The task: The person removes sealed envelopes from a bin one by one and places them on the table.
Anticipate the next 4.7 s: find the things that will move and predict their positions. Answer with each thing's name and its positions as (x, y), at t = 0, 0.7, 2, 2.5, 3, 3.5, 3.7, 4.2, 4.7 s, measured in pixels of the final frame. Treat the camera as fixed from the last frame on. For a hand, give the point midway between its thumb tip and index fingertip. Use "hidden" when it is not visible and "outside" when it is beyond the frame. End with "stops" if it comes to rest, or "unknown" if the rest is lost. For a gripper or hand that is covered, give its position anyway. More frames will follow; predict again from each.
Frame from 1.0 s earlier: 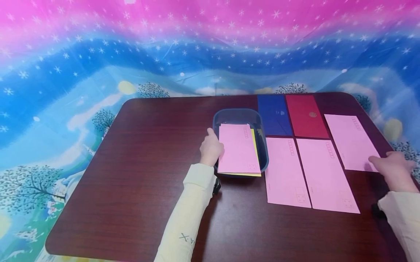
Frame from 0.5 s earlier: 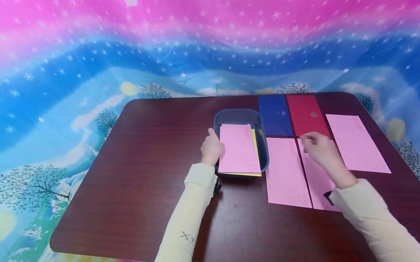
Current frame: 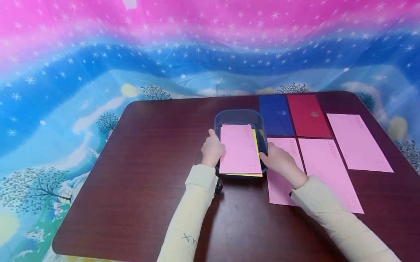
pink envelope: (238, 148) (238, 148) (237, 149) (226, 138) (191, 123) (198, 122) (200, 123) (203, 122) (204, 120)
left hand: (218, 137) (216, 135) (228, 168) (216, 153) (186, 138) (190, 136) (192, 135) (200, 137) (206, 138)

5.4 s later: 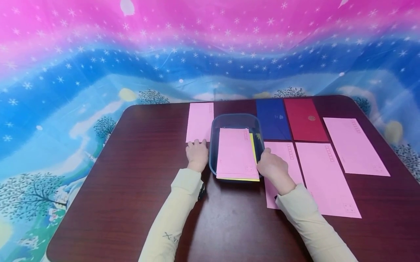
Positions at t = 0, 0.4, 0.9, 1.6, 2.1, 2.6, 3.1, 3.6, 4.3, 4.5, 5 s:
pink envelope: (235, 152) (235, 152) (235, 152) (235, 152) (235, 150) (222, 142) (197, 146) (188, 166) (195, 173) stops
left hand: (207, 145) (206, 144) (204, 136) (230, 159) (226, 156) (211, 145) (181, 151) (172, 171) (184, 181) stops

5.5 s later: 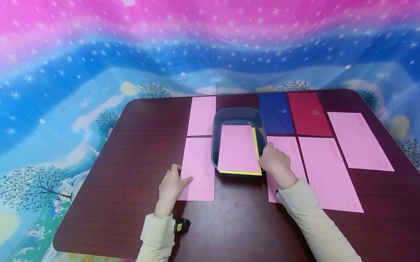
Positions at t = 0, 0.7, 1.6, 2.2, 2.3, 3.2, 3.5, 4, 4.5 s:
pink envelope: (238, 147) (238, 147) (238, 147) (235, 144) (233, 144) (185, 120) (174, 121) stops
left hand: (187, 174) (194, 161) (229, 167) (224, 155) (221, 153) (169, 136) (160, 136) (160, 133) (168, 136)

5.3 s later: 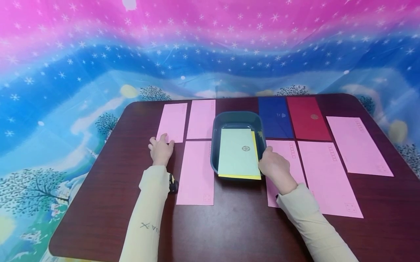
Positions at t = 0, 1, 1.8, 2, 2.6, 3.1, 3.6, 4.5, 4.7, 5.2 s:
light green envelope: (238, 151) (238, 151) (238, 151) (238, 151) (238, 151) (238, 151) (238, 151) (236, 149) (232, 143) (225, 139)

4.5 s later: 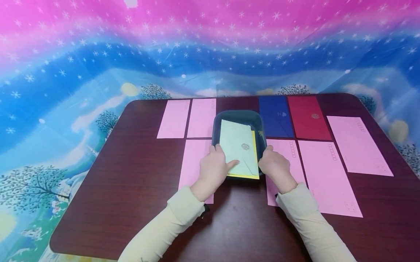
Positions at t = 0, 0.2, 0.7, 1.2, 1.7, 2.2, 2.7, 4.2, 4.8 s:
light green envelope: (237, 148) (232, 142) (226, 138) (200, 155) (162, 169) (158, 172) (162, 170) stops
left hand: (230, 156) (226, 147) (214, 146) (188, 166) (150, 179) (143, 183) (150, 185) (151, 185) (149, 182)

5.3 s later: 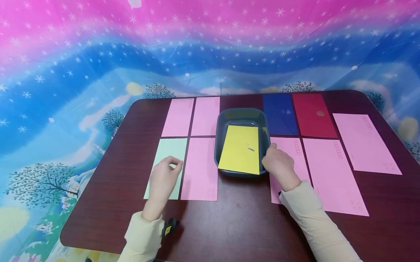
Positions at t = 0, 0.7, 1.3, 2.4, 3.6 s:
yellow envelope: (240, 148) (240, 148) (242, 148) (239, 146) (173, 120)
left hand: (184, 164) (230, 163) (235, 165) (225, 151) (154, 137)

